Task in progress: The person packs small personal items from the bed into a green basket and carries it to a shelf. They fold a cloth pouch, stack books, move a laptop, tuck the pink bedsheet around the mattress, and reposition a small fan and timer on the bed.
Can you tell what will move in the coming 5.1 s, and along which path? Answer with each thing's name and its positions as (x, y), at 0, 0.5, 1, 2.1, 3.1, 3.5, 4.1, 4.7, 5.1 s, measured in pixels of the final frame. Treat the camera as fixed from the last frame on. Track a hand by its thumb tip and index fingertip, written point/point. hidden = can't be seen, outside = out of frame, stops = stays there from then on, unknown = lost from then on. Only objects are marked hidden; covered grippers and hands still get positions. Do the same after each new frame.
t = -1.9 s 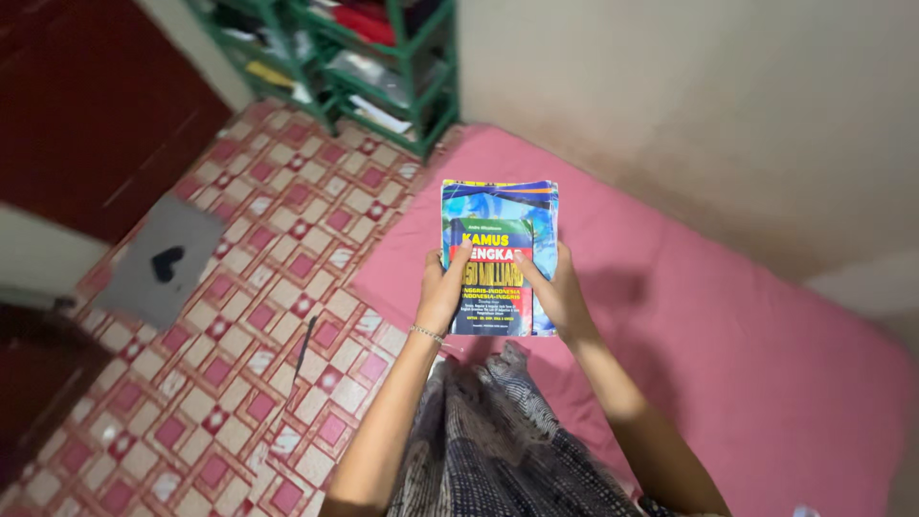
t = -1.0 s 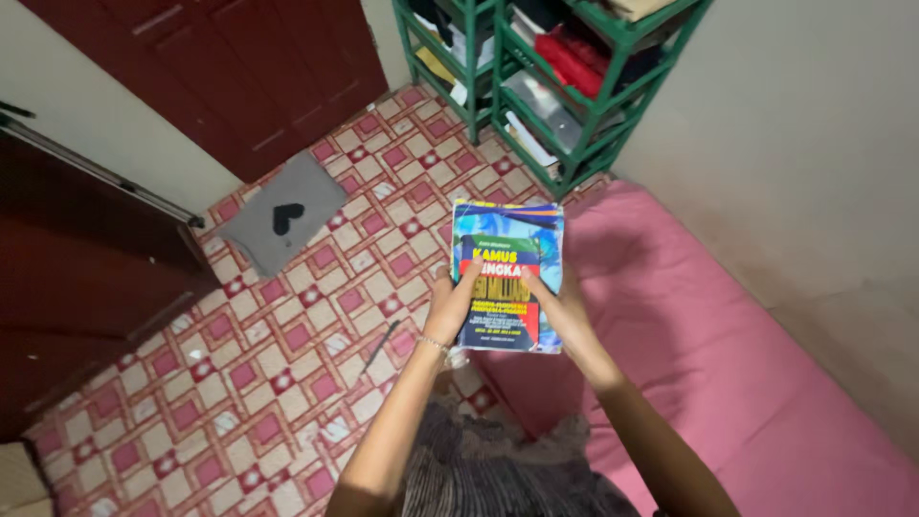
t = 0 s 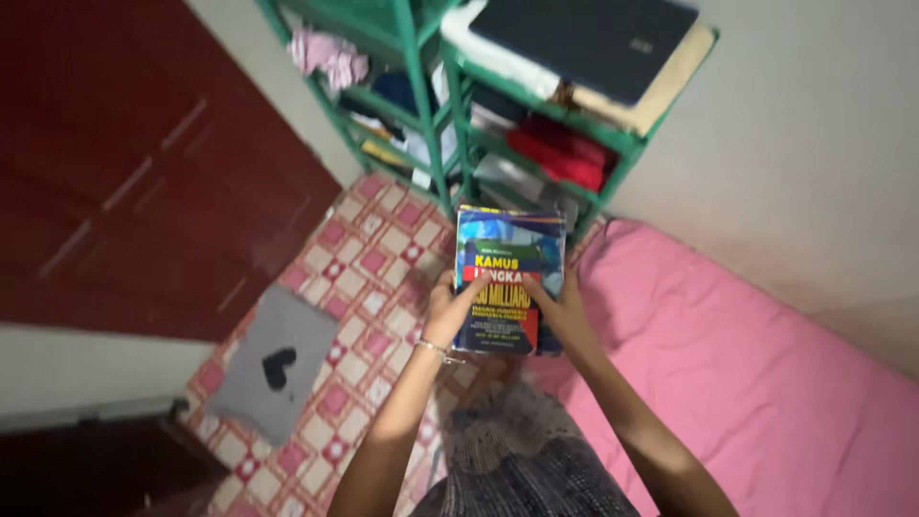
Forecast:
stack of books with a colorful dictionary: (508, 281) (520, 176) (538, 46) (526, 34) outside outside outside hidden hidden
left hand: (486, 275)/(475, 274) (504, 193)/(494, 191) (529, 77)/(529, 89) (514, 75)/(511, 83) (529, 96)/(528, 36) (571, 174)/(596, 113) (561, 303)/(616, 283) (536, 333)/(576, 335) (526, 345)/(560, 357)
right hand: (528, 278)/(544, 265) (544, 201)/(558, 199) (564, 99)/(587, 110) (552, 105)/(600, 107) (567, 146)/(617, 145) (593, 219)/(647, 235) (568, 404)/(602, 456) (514, 402)/(528, 446) (527, 396)/(546, 428)

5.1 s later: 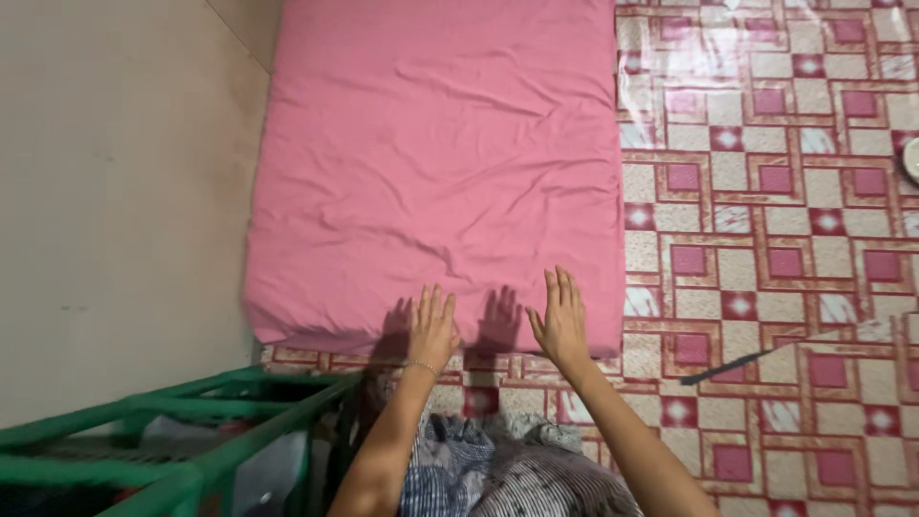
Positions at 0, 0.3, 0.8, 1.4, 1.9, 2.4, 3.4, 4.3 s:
pink bedsheet: (445, 122) (445, 122) (445, 122) (436, 236) (440, 215) (473, 187) (472, 199) (463, 206)
left hand: (460, 332)/(452, 287) (468, 308)/(465, 266) (475, 336)/(481, 306) (470, 335)/(476, 328) (463, 341)/(475, 334) (330, 270)/(303, 273) (254, 297)/(243, 308) (268, 313)/(264, 317)
right hand: (525, 303)/(548, 263) (517, 285)/(532, 247) (506, 339)/(512, 299) (512, 350)/(511, 336) (520, 351)/(511, 338) (412, 298)/(402, 274) (419, 319)/(401, 308) (432, 349)/(407, 336)

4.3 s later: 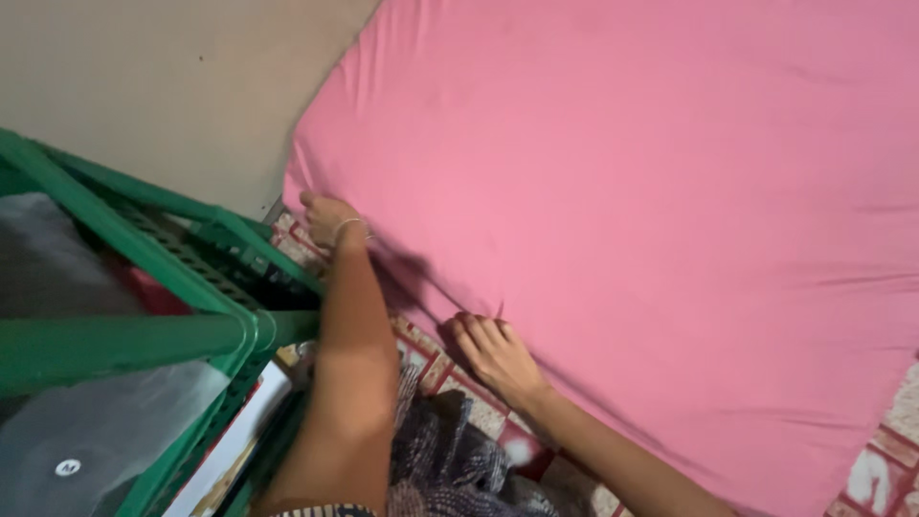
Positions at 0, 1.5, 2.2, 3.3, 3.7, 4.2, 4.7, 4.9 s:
pink bedsheet: (646, 187) (631, 205) (613, 234) (560, 189) (573, 181) (577, 178) (562, 165) (564, 160)
left hand: (320, 200)/(314, 202) (353, 206)/(361, 221) (516, 286)/(517, 245) (642, 470)/(653, 461) (637, 457)/(652, 453) (621, 481)/(671, 442) (626, 430)/(645, 425) (631, 441)/(641, 433)
right hand: (478, 349)/(458, 315) (510, 348)/(473, 318) (544, 403)/(518, 364) (711, 510)/outside (741, 501)/(765, 501) (848, 486)/(837, 481) (735, 476)/(717, 482) (733, 482)/(728, 491)

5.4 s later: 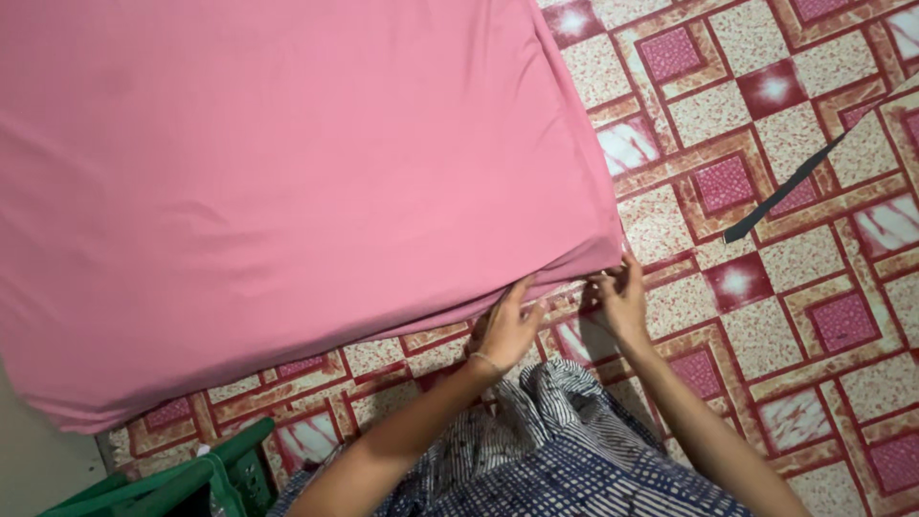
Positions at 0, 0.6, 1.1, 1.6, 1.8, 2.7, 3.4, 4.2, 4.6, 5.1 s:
pink bedsheet: (280, 165) (276, 165) (274, 165) (273, 164) (280, 160) (286, 112) (258, 117) (256, 94) (249, 99) (239, 105)
left hand: (548, 303)/(532, 276) (508, 309)/(505, 307) (516, 314)/(497, 278) (516, 308)/(496, 272) (509, 294)/(492, 288) (517, 303)/(552, 271) (586, 213)/(587, 175) (548, 200)/(546, 186) (538, 212)/(531, 202) (539, 214)/(535, 197)
right hand: (603, 274)/(620, 245) (575, 268)/(584, 265) (584, 249)/(605, 245) (587, 229)/(605, 213) (593, 234)/(602, 215) (613, 213)/(634, 207) (616, 134)/(645, 122) (556, 179)/(555, 170) (548, 213)/(539, 191) (546, 205)/(536, 198)

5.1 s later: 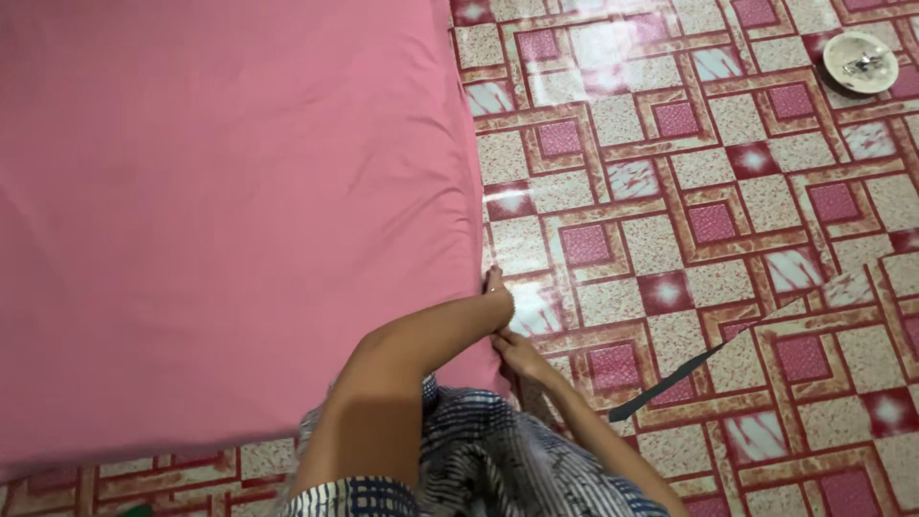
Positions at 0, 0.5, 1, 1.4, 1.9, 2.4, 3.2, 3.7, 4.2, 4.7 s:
pink bedsheet: (230, 187) (225, 174) (271, 203) (263, 228) (233, 221) (256, 263) (244, 299) (240, 303) (284, 320) (253, 333)
left hand: (489, 327)/(490, 309) (518, 255)/(523, 233) (515, 243)/(502, 228) (516, 277)/(510, 279) (479, 284)/(475, 292) (479, 266)/(471, 271) (449, 285)/(441, 269) (470, 327)/(461, 305) (471, 295)/(457, 256) (475, 338)/(466, 312)
right hand: (485, 329)/(481, 318) (535, 233)/(548, 212) (499, 142)/(515, 124) (474, 153)/(485, 135) (475, 173)/(469, 165) (450, 166)/(439, 150) (438, 196)/(418, 169) (455, 199)/(442, 169) (457, 245)/(441, 253) (446, 248)/(438, 251)

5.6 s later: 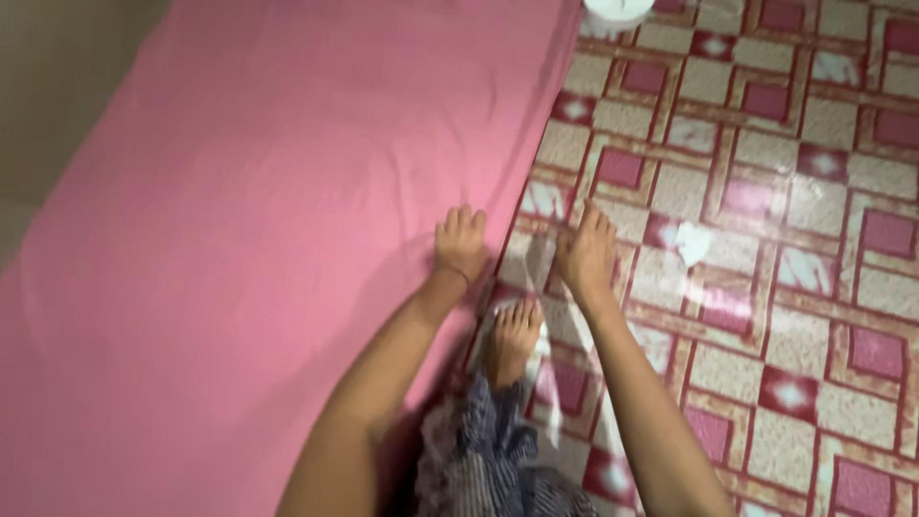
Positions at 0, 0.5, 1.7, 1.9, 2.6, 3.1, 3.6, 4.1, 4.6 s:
pink bedsheet: (287, 244) (287, 244) (292, 247) (281, 256) (291, 260) (278, 273) (257, 292) (262, 268) (273, 244)
left hand: (482, 237)/(483, 209) (516, 260)/(491, 234) (537, 287)/(533, 290) (523, 279)/(516, 282) (527, 278)/(523, 279) (515, 286)/(507, 277) (495, 305)/(505, 282) (485, 324)/(489, 304) (499, 293)/(510, 264)
right hand: (563, 228)/(586, 193) (608, 171)/(629, 134) (549, 180)/(550, 171) (544, 183)/(541, 166) (558, 96)/(566, 87) (545, 141)/(545, 122) (528, 242)/(512, 220) (508, 264)/(497, 239) (529, 194)/(524, 167)

